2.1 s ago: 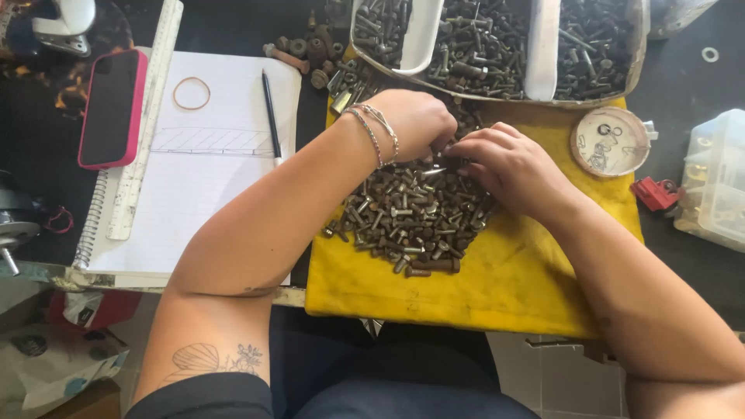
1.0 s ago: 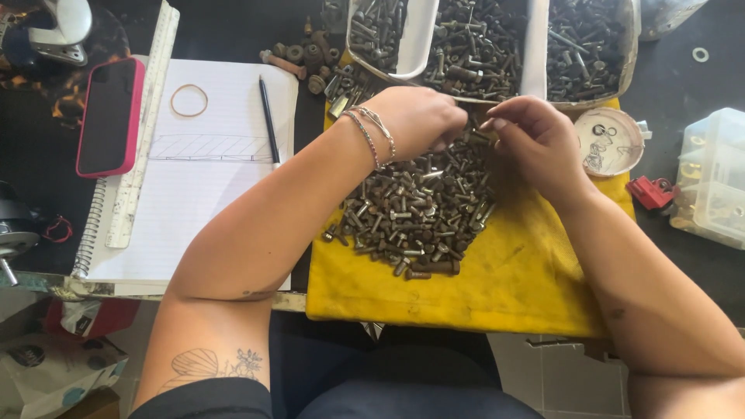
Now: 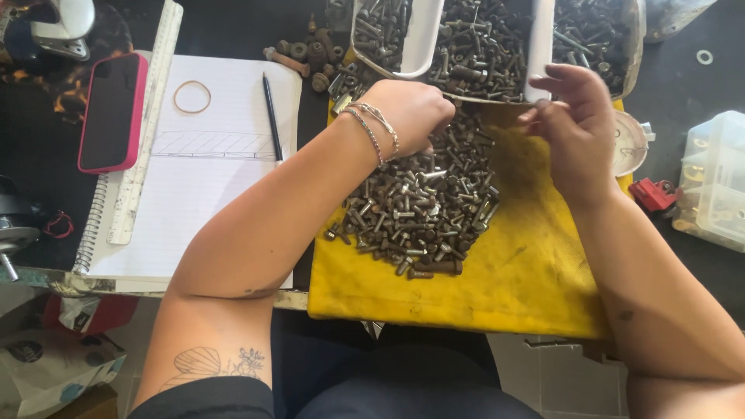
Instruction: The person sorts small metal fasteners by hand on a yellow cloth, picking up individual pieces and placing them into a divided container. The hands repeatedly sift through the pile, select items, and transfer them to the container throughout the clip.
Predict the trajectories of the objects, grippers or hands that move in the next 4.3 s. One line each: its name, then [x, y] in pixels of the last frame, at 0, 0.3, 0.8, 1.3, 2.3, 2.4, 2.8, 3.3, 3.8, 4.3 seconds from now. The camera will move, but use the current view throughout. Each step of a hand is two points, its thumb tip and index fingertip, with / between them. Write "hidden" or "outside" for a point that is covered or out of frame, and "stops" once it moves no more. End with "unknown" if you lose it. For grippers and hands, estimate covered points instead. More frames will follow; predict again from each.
small steel bolt: hidden hidden hidden hidden hidden hidden hidden hidden [525, 100] [555, 101]
left hand: [427, 145]/[430, 130] [419, 140]/[434, 121] [424, 130]/[433, 144] [452, 110]/[463, 89] [474, 105]/[470, 107] [475, 108]/[473, 108] [478, 71]/[473, 62] [459, 53]/[496, 10] [431, 129]/[439, 117] [432, 123]/[436, 112]
right hand: [540, 106]/[548, 73] [486, 140]/[486, 125] [485, 140]/[486, 124] [482, 145]/[477, 131] [485, 146]/[478, 130] [486, 145]/[478, 130] [485, 146]/[475, 133] [483, 145]/[482, 138] [521, 108]/[526, 85] [557, 103]/[561, 74]

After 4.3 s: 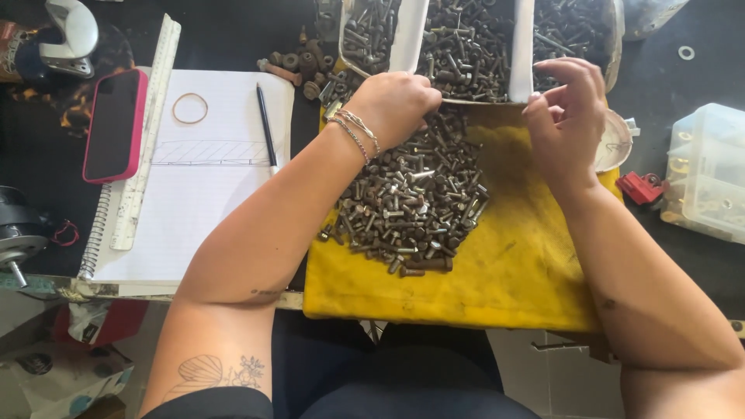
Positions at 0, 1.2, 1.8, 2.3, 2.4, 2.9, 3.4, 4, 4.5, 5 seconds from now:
long rusty bolt: hidden hidden hidden hidden hidden hidden [449, 138] [457, 104] [483, 40] [483, 40]
small steel bolt: hidden hidden [459, 135] [475, 129] [470, 130] hidden hidden hidden hidden hidden
left hand: [421, 125]/[425, 114] [400, 149]/[407, 131] [449, 130]/[452, 131] [423, 176]/[417, 163] [425, 173]/[411, 166] [425, 171]/[410, 154] [457, 108]/[434, 115] [425, 94]/[419, 78] [405, 134]/[399, 118] [399, 174]/[400, 151]
right hand: [536, 100]/[538, 73] [466, 147]/[466, 134] [461, 148]/[462, 121] [471, 137]/[473, 111] [473, 135]/[474, 119] [492, 114]/[513, 54] [448, 164]/[441, 148] [498, 116]/[484, 106] [478, 134]/[471, 124] [466, 151]/[466, 140]

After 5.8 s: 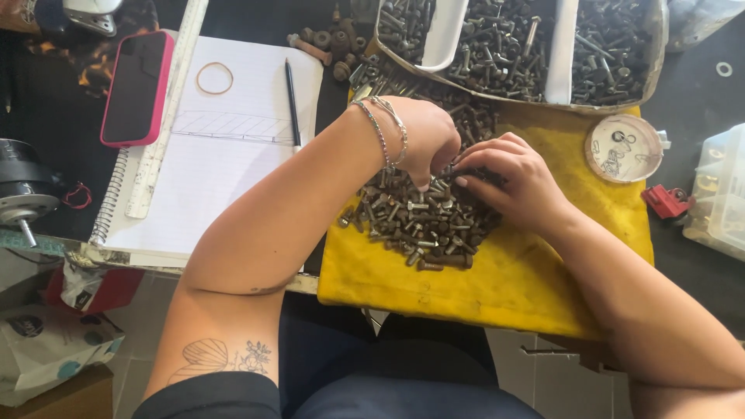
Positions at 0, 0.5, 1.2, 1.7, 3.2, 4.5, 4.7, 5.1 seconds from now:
small brownish bolt: hidden hidden [487, 169] [508, 132] hidden hidden hidden hidden
left hand: [423, 185]/[434, 174] [436, 195]/[440, 181] [456, 170]/[454, 162] [469, 155]/[471, 147] [433, 144]/[447, 144] [418, 179]/[435, 165] [426, 181]/[437, 163] [421, 218]/[428, 190]
right hand: [457, 177]/[457, 164] [474, 187]/[474, 180] [492, 172]/[489, 160] [519, 125]/[510, 117] [490, 163]/[489, 141] [453, 212]/[455, 182] [443, 214]/[444, 177] [445, 209]/[449, 187]

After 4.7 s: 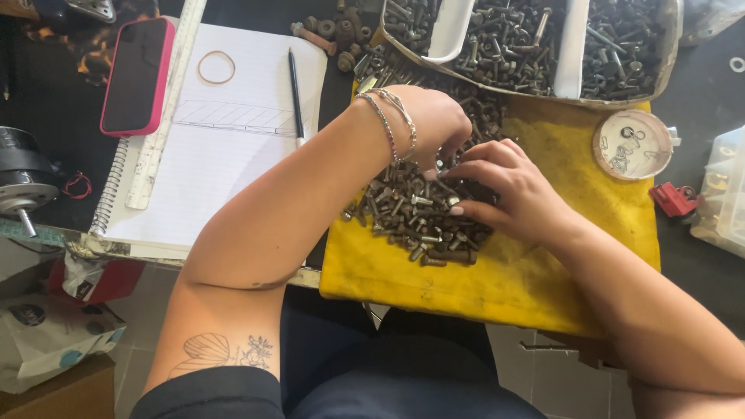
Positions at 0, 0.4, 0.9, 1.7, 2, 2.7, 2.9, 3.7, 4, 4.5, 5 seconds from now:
silver bolt: hidden hidden hidden hidden [449, 191] [550, 31] hidden hidden hidden hidden hidden
left hand: [431, 176]/[442, 158] [425, 213]/[432, 185] [456, 196]/[444, 195] [442, 168]/[431, 177] [421, 202]/[420, 191] [419, 200]/[414, 202] [414, 199]/[411, 204] [462, 167]/[465, 172] outside [434, 107]/[458, 74] [369, 239]/[363, 189]
right hand: [448, 210]/[450, 172] [450, 205]/[454, 183] [454, 206]/[470, 187] [459, 204]/[460, 183] [460, 202]/[463, 185] [552, 37]/[543, 47] outside [517, 149]/[513, 137] [529, 157]/[520, 150] [518, 165]/[512, 157] [520, 155]/[517, 144]

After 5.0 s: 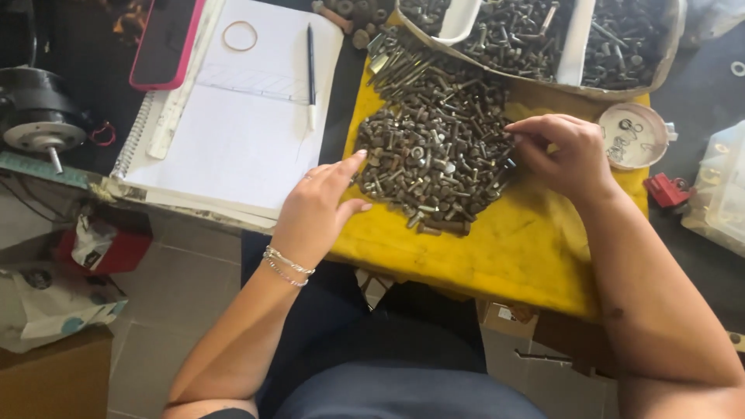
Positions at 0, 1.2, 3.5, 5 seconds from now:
left hand: [367, 205]/[364, 154] [382, 220]/[382, 187] [495, 25]/outside [445, 189]/[462, 174]
right hand: [516, 136]/[513, 124] [510, 144]/[507, 133] [514, 141]/[507, 134] [477, 218]/[470, 171]

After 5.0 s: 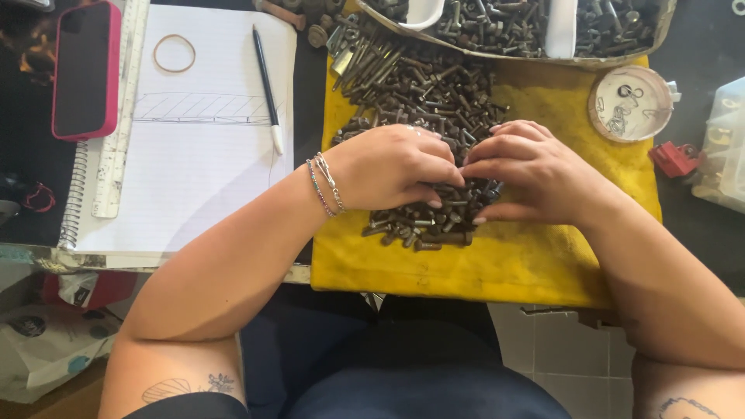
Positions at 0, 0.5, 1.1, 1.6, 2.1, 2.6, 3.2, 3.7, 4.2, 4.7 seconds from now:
short shiny bolt: hidden hidden hidden hidden hidden [487, 148] outside hidden hidden hidden
left hand: [442, 202]/[459, 184] [443, 200]/[469, 192] [448, 166]/[465, 155] [446, 121]/[458, 105] outside [398, 62]/[418, 31] [404, 79]/[420, 50] [401, 77]/[416, 50] stops
right hand: [479, 225]/[465, 174] [464, 223]/[463, 179] [454, 226]/[449, 192] [457, 250]/[456, 224] [468, 239]/[466, 224] [495, 153]/[493, 149] outside [517, 180]/[505, 150] [519, 194]/[498, 169] [522, 206]/[513, 197]

